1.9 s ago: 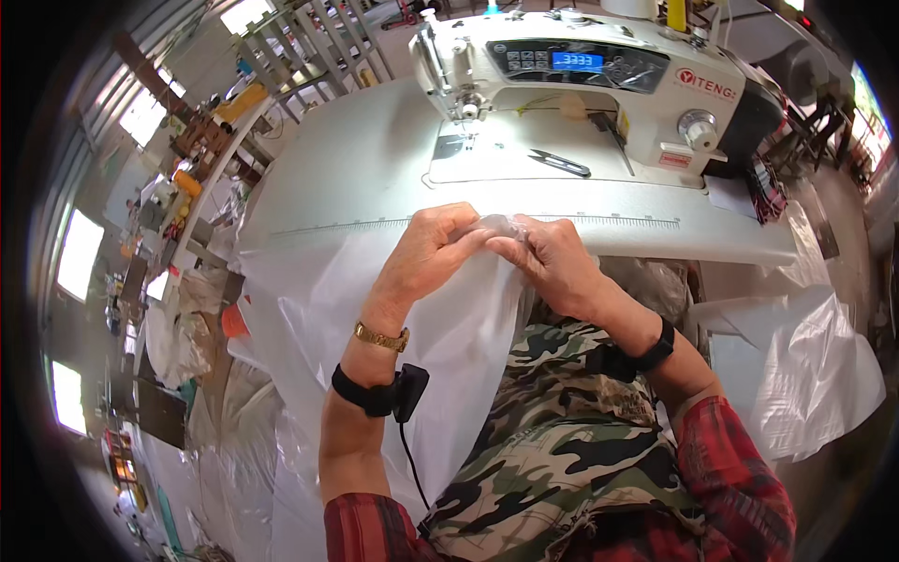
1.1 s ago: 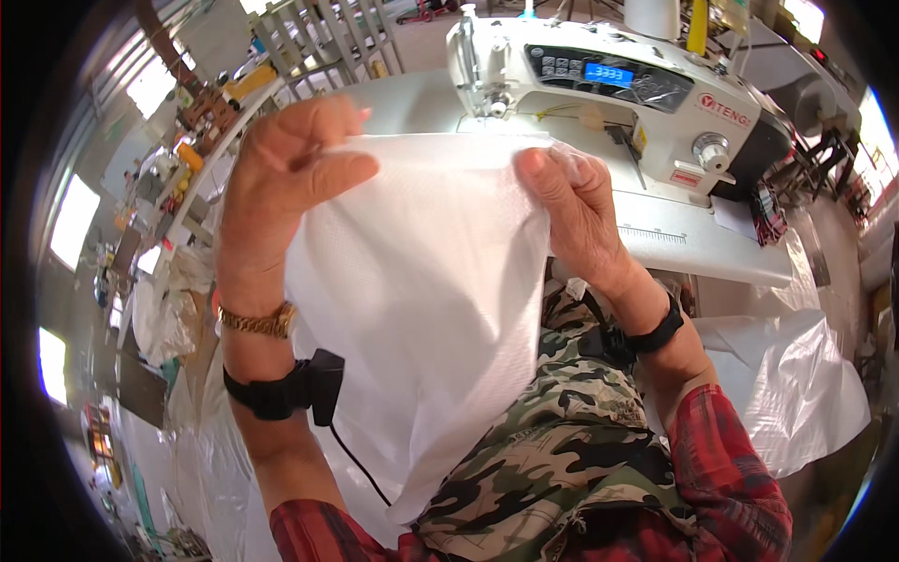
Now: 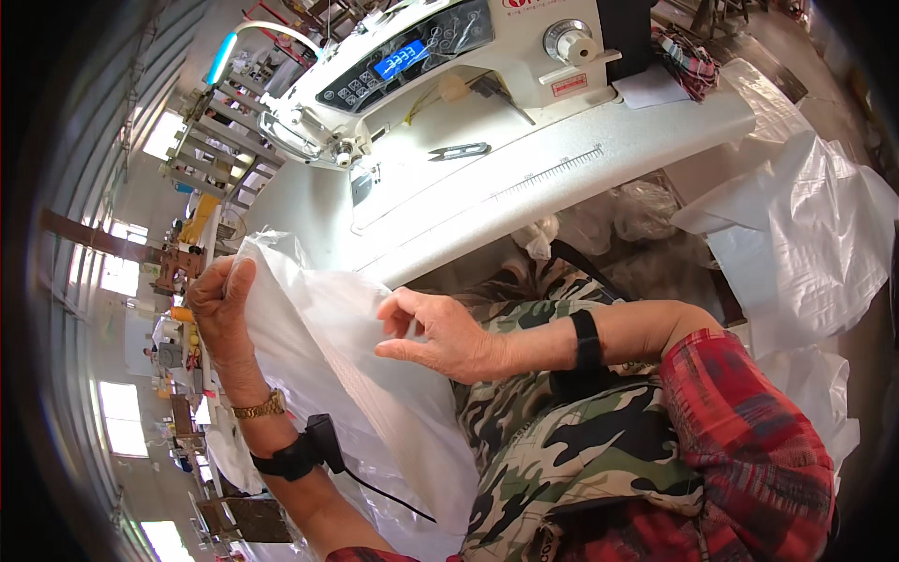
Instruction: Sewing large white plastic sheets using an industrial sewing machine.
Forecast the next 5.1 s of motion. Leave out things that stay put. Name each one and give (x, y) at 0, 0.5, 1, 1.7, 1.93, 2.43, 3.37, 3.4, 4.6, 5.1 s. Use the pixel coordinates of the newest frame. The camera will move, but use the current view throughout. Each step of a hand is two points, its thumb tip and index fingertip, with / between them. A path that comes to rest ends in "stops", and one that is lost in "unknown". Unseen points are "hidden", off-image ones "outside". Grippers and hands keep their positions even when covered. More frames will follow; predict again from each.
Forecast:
large white plastic sheet: (368, 379) (364, 365) (361, 352) (353, 284) (377, 318) (401, 325) (329, 402) (331, 400) (360, 304) (387, 305)
left hand: (247, 258)/(250, 266) (200, 256)/(211, 272) (195, 240)/(206, 247) (292, 168)/(294, 174) (278, 181)/(288, 189) (343, 221)/(350, 226) (374, 241)/(384, 259) (374, 241)/(385, 259) (321, 136)/(309, 164) (371, 183)/(373, 199)
right hand: (383, 349)/(385, 327) (401, 274)/(412, 270) (323, 282)/(334, 284) (431, 420)/(418, 373) (465, 322)/(474, 286) (360, 232)/(362, 227) (411, 268)/(398, 235) (412, 269)/(399, 235) (443, 240)/(458, 245) (378, 211)/(392, 229)

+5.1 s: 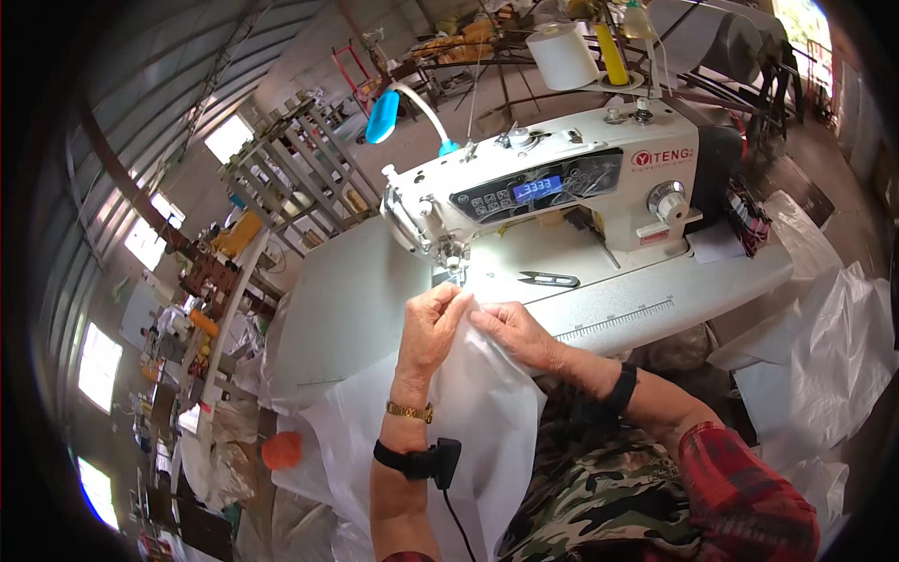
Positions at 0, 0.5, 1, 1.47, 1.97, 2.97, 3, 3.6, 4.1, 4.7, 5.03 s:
large white plastic sheet: (457, 407) (447, 407) (440, 410) (426, 402) (365, 423) (373, 417) (372, 416) (375, 405) stops
left hand: (469, 293)/(465, 308) (464, 296)/(460, 314) (453, 293)/(445, 309) (461, 299)/(451, 303) (462, 291)/(457, 294) (467, 319)/(462, 301) (467, 318)/(462, 300) (461, 318)/(461, 300) (458, 306)/(460, 292) (458, 315)/(459, 305) (455, 327)/(459, 311)
right hand: (468, 320)/(472, 338) (486, 330)/(477, 295) (477, 339)/(469, 291) (471, 317)/(476, 314) (480, 314)/(474, 306) (472, 302)/(473, 287) (472, 302)/(474, 287) (470, 304)/(479, 298) (472, 288)/(480, 288) (468, 258)/(468, 259) (469, 258)/(468, 257)

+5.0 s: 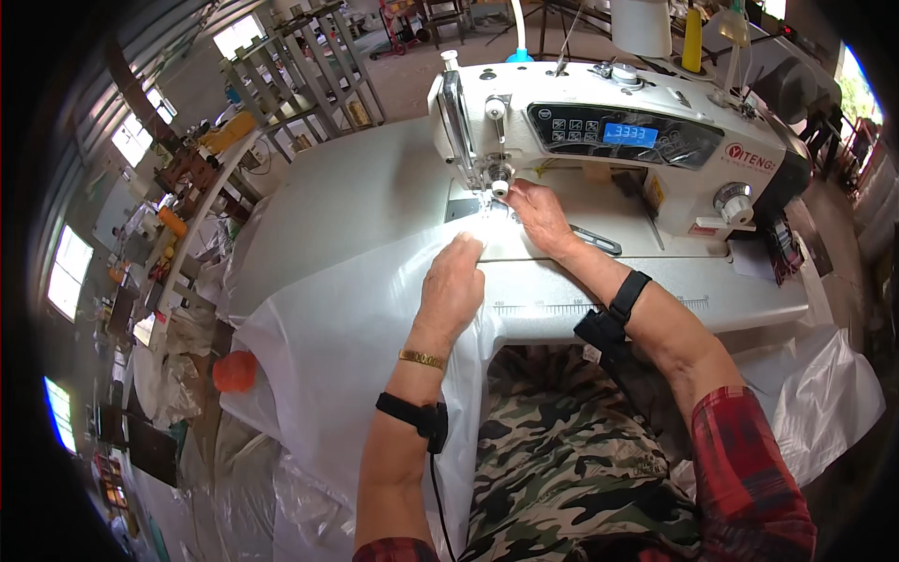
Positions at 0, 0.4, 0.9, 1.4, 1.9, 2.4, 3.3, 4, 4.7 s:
large white plastic sheet: (351, 344) (347, 344) (347, 339) (361, 335) (381, 334) (380, 322) (389, 350) (396, 367) (407, 365)
left hand: (470, 266)/(478, 248) (472, 256)/(475, 248) (479, 246)/(480, 236) (443, 270)/(419, 248) (382, 278)/(366, 250) (378, 273)/(364, 247) (445, 403)/(432, 377) (420, 412)/(420, 402) (421, 415)/(424, 410)
right hand: (503, 191)/(497, 190) (501, 197)/(498, 188) (507, 200)/(505, 198) (515, 212)/(510, 193) (491, 376)/(500, 371) (466, 372)/(469, 377) (534, 413)/(541, 394) (503, 507)/(507, 505) (499, 429)/(498, 433)

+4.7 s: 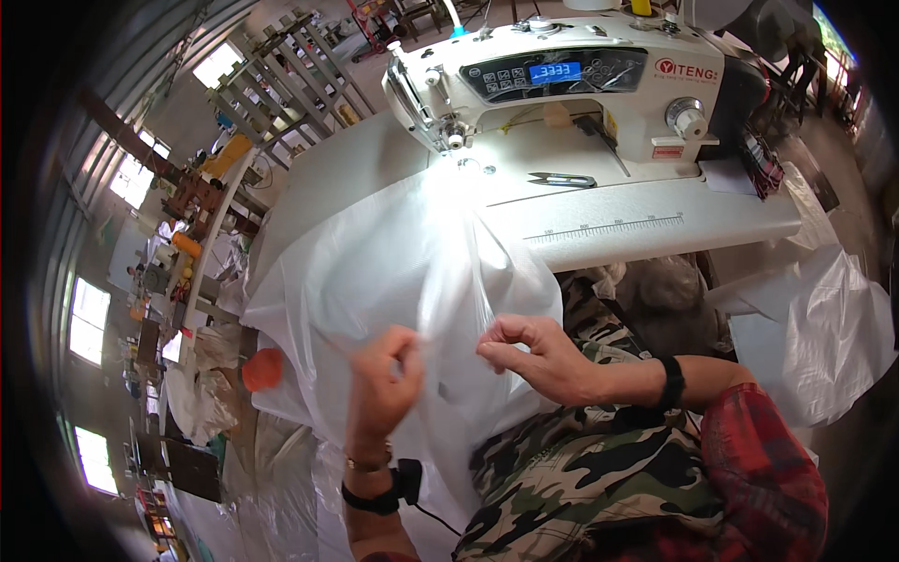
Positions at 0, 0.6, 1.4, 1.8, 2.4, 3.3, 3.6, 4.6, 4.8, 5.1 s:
large white plastic sheet: (393, 302) (388, 330) (386, 325) (371, 330) (373, 315) (360, 323) (359, 318) (348, 329) stops
left hand: (412, 349)/(415, 344) (493, 381)/(500, 375) (459, 361)/(455, 371) (499, 369)/(488, 374) (467, 368)/(471, 371) (466, 394)/(468, 391) (473, 385)/(472, 378) (452, 363)/(448, 360) (445, 363)/(442, 356) (440, 369)/(439, 355)
right hand: (481, 352)/(484, 360) (503, 418)/(512, 409) (574, 364)/(569, 354) (529, 416)/(522, 406) (494, 423)/(488, 413) (489, 393)/(490, 386) (464, 262)/(463, 256) (471, 294)/(468, 280) (466, 275)/(467, 259) (461, 246)/(464, 229)

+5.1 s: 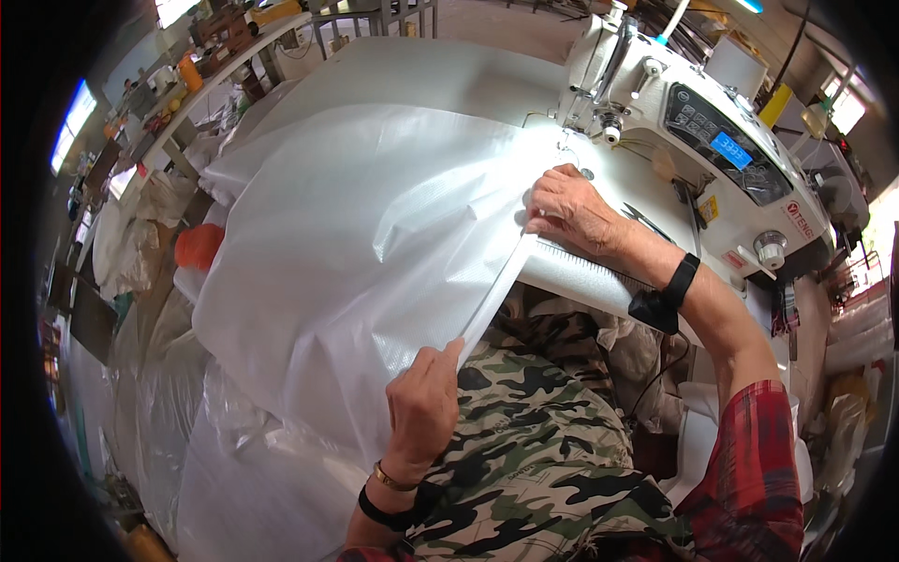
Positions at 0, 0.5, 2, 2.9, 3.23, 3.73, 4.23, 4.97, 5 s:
large white plastic sheet: (351, 260) (383, 254) (369, 216) (391, 234) (394, 234) (430, 237) (429, 257) (413, 263) (413, 262)
left hand: (452, 362)/(459, 346) (504, 379)/(511, 362) (436, 210)/(426, 182) (432, 189)/(425, 162) (430, 189)/(424, 163) (433, 189)/(425, 161) (420, 211)/(413, 180) (376, 436)/(366, 417) (366, 435)/(357, 419)
right hand: (526, 235)/(536, 218) (537, 212)/(551, 194) (557, 204)/(551, 176) (460, 351)/(457, 355) (445, 361)/(437, 354) (519, 418)/(513, 430) (572, 382)/(577, 379) (511, 359)/(518, 356) (513, 354)/(520, 351)

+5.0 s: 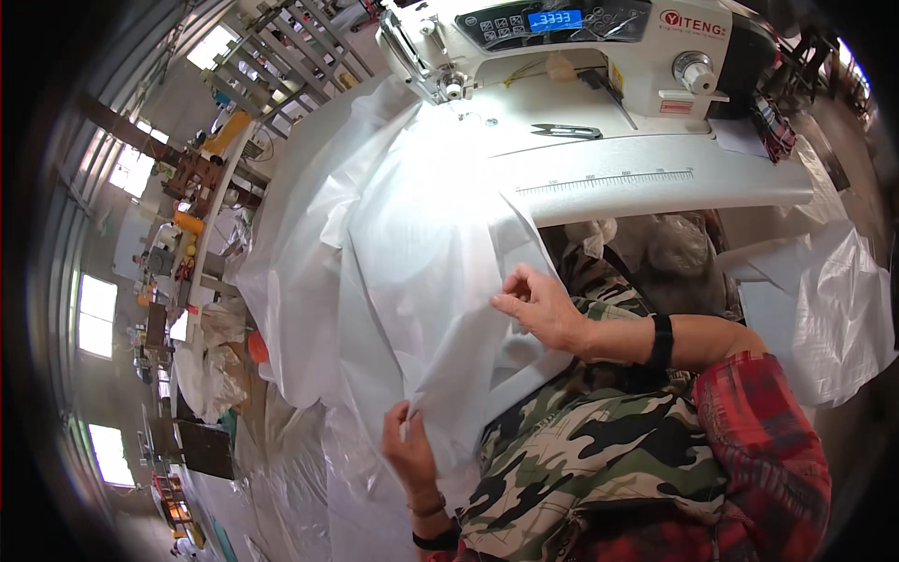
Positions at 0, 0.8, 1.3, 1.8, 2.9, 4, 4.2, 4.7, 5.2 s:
large white plastic sheet: (386, 267) (401, 265) (396, 273) (400, 277) (395, 287) (377, 273) (364, 267) (345, 257) (350, 276)
left hand: (416, 414)/(404, 403) (470, 380)/(460, 367) (431, 400)/(436, 395) (441, 398)/(449, 390) (486, 375)/(484, 379) (480, 365)/(484, 373) (425, 376)/(424, 381) (423, 392)/(431, 386) (466, 372)/(467, 367)
right hand: (492, 300)/(506, 295) (468, 442)/(457, 427) (506, 315)/(510, 296) (487, 395)/(485, 389) (586, 346)/(578, 333) (507, 421)/(495, 413) (487, 290)/(483, 268) (414, 394)/(408, 385) (460, 257)/(458, 248)

